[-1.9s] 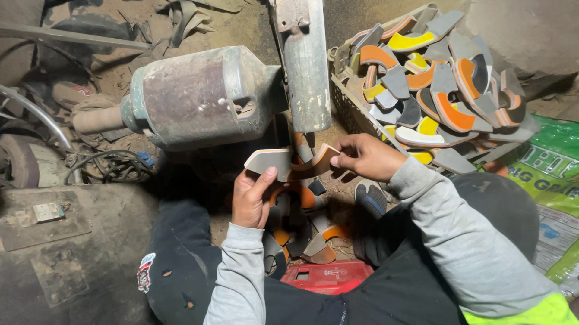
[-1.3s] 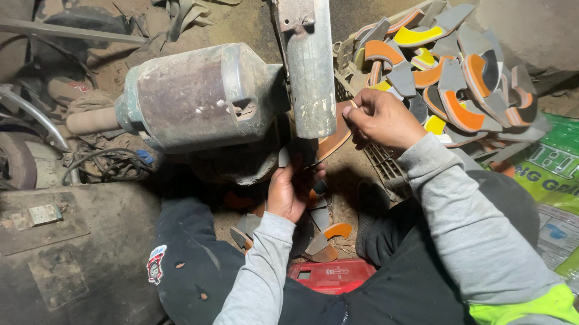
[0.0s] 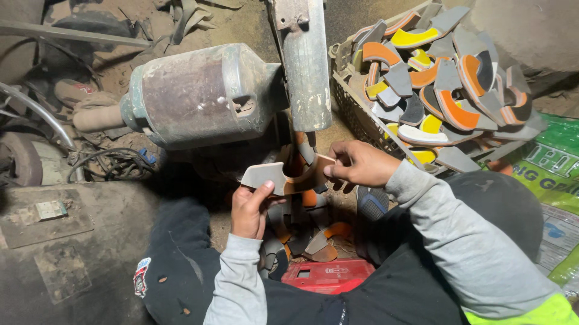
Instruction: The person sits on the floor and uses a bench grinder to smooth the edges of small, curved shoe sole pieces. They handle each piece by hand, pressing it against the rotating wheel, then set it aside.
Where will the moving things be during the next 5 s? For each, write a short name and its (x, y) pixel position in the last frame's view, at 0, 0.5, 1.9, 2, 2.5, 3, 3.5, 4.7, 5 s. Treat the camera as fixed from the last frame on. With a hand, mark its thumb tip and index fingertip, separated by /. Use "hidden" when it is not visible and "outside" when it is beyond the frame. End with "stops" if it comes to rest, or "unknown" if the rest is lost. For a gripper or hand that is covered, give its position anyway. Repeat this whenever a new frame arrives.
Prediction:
curved grey and brown sole piece: (292, 184) (306, 175) (311, 154) (312, 154) (311, 155) (309, 157) (302, 161) (315, 157) (317, 151)
left hand: (268, 184)/(273, 173) (286, 179)/(285, 166) (289, 157)/(300, 149) (288, 159)/(299, 150) (287, 160)/(296, 150) (285, 161)/(292, 152) (280, 161)/(287, 154) (288, 164)/(290, 153) (292, 158)/(301, 147)
right hand: (327, 171)/(334, 170) (339, 150)/(344, 150) (334, 107)/(342, 110) (333, 107)/(342, 110) (329, 109)/(340, 113) (329, 112)/(339, 115) (325, 120)/(335, 127) (343, 127)/(349, 126) (339, 105)/(349, 108)

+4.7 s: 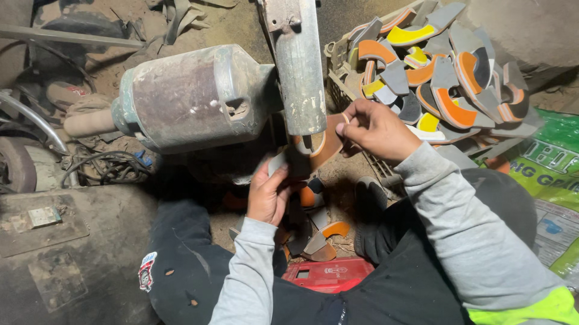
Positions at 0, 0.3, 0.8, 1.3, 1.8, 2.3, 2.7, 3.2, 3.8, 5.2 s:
curved grey and brown sole piece: (311, 159) (313, 152) (302, 160) (296, 170) (301, 160) (312, 150) (300, 158) (295, 176) (311, 151) (310, 151)
left hand: (284, 167)/(286, 155) (288, 160)/(297, 149) (277, 161)/(284, 153) (269, 168)/(275, 163) (278, 172)/(276, 158) (286, 158)/(292, 146) (273, 161)/(281, 153) (269, 193)/(266, 179) (286, 163)/(291, 149) (285, 161)/(293, 149)
right hand: (339, 128)/(345, 127) (335, 106)/(345, 108) (326, 119)/(336, 121) (323, 144)/(337, 143) (339, 144)/(341, 132) (334, 113)/(343, 104) (325, 126)/(336, 122) (334, 170)/(328, 160) (336, 115)/(339, 102) (340, 123)/(343, 106)

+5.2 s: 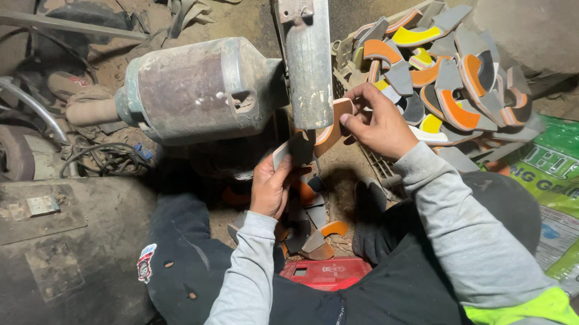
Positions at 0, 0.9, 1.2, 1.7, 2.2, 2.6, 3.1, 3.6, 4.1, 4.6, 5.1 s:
curved grey and brown sole piece: (314, 147) (299, 172) (325, 174) (323, 165) (316, 149) (315, 148) (309, 159) (303, 166) (302, 166) (307, 181) (313, 242)
left hand: (288, 157)/(296, 145) (279, 177)/(278, 164) (321, 221)/(331, 190) (320, 191)/(313, 179) (316, 173)/(311, 162) (313, 168)/(309, 157) (300, 177)/(299, 163) (292, 177)/(291, 165) (290, 178)/(289, 169) (297, 229)/(297, 203) (281, 251)/(285, 236)
right hand: (345, 121)/(348, 103) (328, 158)/(326, 147) (344, 154)/(340, 130) (343, 143)/(341, 118) (332, 125)/(335, 98) (330, 122)/(332, 94) (325, 136)/(330, 112) (322, 145)/(328, 124) (321, 148)/(328, 129) (338, 180)/(338, 152) (356, 221)/(359, 197)

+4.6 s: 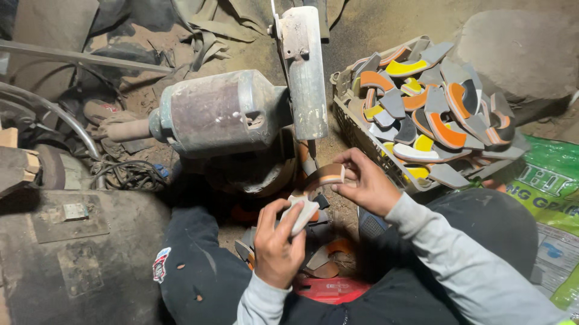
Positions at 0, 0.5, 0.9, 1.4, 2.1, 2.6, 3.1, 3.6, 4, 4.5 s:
curved grey and brown sole piece: (308, 188) (312, 239) (309, 240) (319, 206) (316, 175) (314, 167) (313, 165) (310, 167) (303, 173) (295, 186)
left hand: (298, 228)/(298, 204) (284, 245)/(287, 233) (263, 237)/(282, 230) (292, 216)/(295, 203) (287, 176)/(293, 169) (291, 172)/(298, 164) (293, 170)/(301, 163) (288, 169)/(293, 162) (279, 171)/(284, 166) (270, 173)/(271, 172)
right hand: (336, 189)/(336, 165) (349, 219)/(352, 200) (353, 217)/(353, 206) (354, 183)/(353, 175) (339, 144)/(344, 155) (335, 127)/(343, 142) (336, 121)/(343, 133) (334, 126)/(338, 138) (330, 144)/(335, 152) (325, 175)/(329, 183)

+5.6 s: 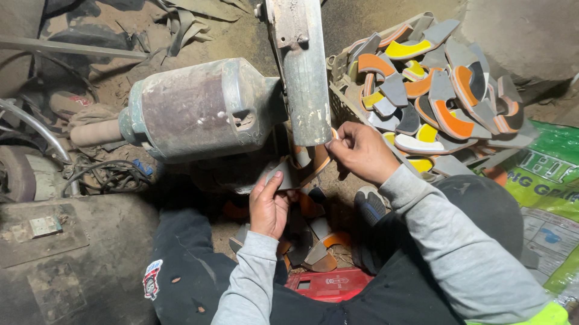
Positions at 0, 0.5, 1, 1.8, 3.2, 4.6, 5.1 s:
curved grey and brown sole piece: (302, 175) (297, 181) (286, 197) (310, 174) (291, 198) hidden hidden
left hand: (277, 174)/(281, 165) (272, 175)/(278, 172) (259, 189)/(257, 176) (288, 178)/(296, 173) (266, 195)/(271, 185) (317, 200)/(320, 178) (330, 199)/(323, 197)
right hand: (330, 143)/(338, 150) (325, 156)/(338, 162) (327, 200)/(330, 200) (340, 143)/(344, 151) (330, 200)/(333, 195) (517, 132)/(522, 122) (359, 201)/(353, 180)

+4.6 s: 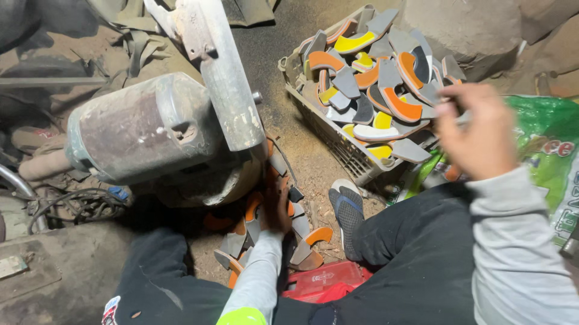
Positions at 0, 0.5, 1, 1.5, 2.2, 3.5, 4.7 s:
curved grey and orange sole piece: hidden (296, 214) (316, 176) (323, 157) (305, 157) (307, 167) (297, 161)
left hand: (286, 200)/(287, 179) (300, 198)/(293, 196) (322, 193)/(306, 166) (332, 189)/(340, 183) (322, 171)/(332, 176) (324, 176)/(332, 179) (343, 170)/(338, 155)
right hand: (446, 110)/(449, 99) (321, 195)/(314, 176) (303, 154)/(307, 141) (302, 120)/(297, 130) (270, 115)/(277, 122) (272, 119)/(271, 116) (285, 151)/(277, 138)

